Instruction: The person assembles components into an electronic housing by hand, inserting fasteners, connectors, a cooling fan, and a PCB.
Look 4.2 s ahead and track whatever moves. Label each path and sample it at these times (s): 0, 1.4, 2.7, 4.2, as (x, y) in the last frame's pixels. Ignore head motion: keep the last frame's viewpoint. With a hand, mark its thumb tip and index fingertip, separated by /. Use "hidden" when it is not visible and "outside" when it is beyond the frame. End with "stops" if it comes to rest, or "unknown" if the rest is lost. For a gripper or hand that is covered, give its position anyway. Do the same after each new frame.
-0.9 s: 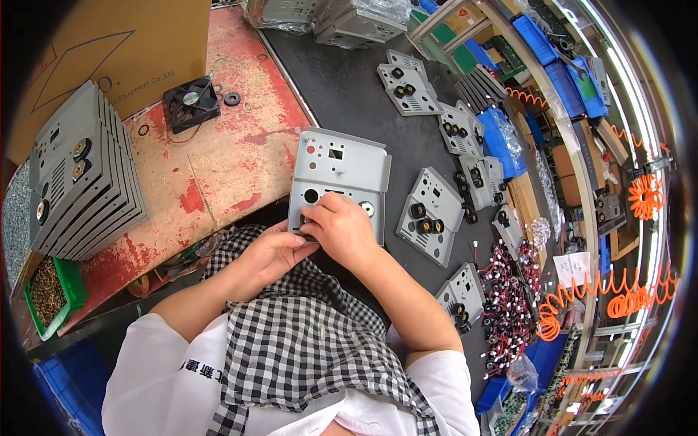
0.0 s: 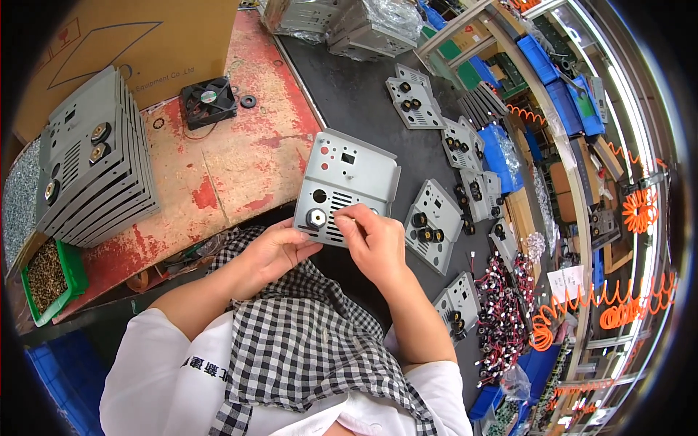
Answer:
gray vented metal panel: (347, 190) (67, 147) (80, 129) (80, 129)
gray vented metal panel: (433, 225) (433, 225) (374, 193) (353, 180)
black and brass socket connector: (437, 234) (437, 234) (396, 208) (377, 232)
black and brass socket connector: (425, 234) (425, 234) (374, 206) (321, 195)
black and brass socket connector: (419, 220) (419, 220) (354, 189) (325, 178)
black socket connector with metal nut: (316, 218) (42, 195) (43, 182) (43, 182)
left hand: (305, 234)/(316, 217) (211, 186)/(227, 181) (343, 221)/(350, 226) (366, 235)/(370, 234)
right hand: (335, 224)/(339, 218) (99, 193)/(82, 179) (377, 248)/(375, 244) (378, 240)/(387, 226)

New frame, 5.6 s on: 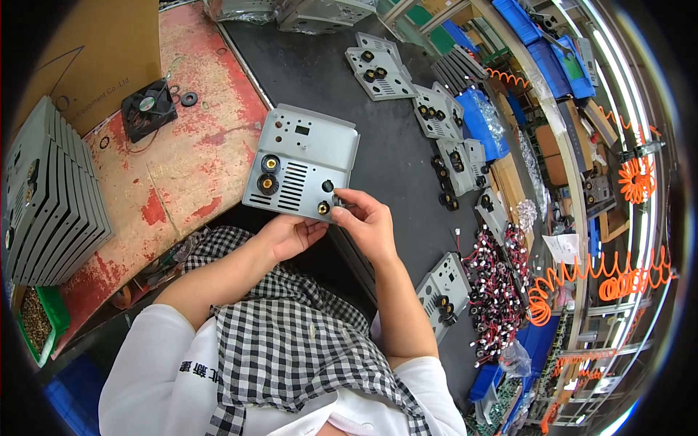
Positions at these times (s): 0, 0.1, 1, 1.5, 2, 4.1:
black and brass socket connector: (267, 183) (264, 183) (267, 185) (270, 186) (268, 185) (304, 233)
left hand: (313, 207)/(319, 203) (310, 209)/(319, 205) (306, 215)/(320, 209) (309, 217)/(325, 210) (309, 215)/(325, 207) (292, 227)/(300, 228)
right hand: (334, 210)/(336, 192) (333, 213)/(332, 196) (326, 212)/(325, 200) (329, 199)/(340, 194) (334, 197)/(333, 193) (318, 234)/(324, 213)

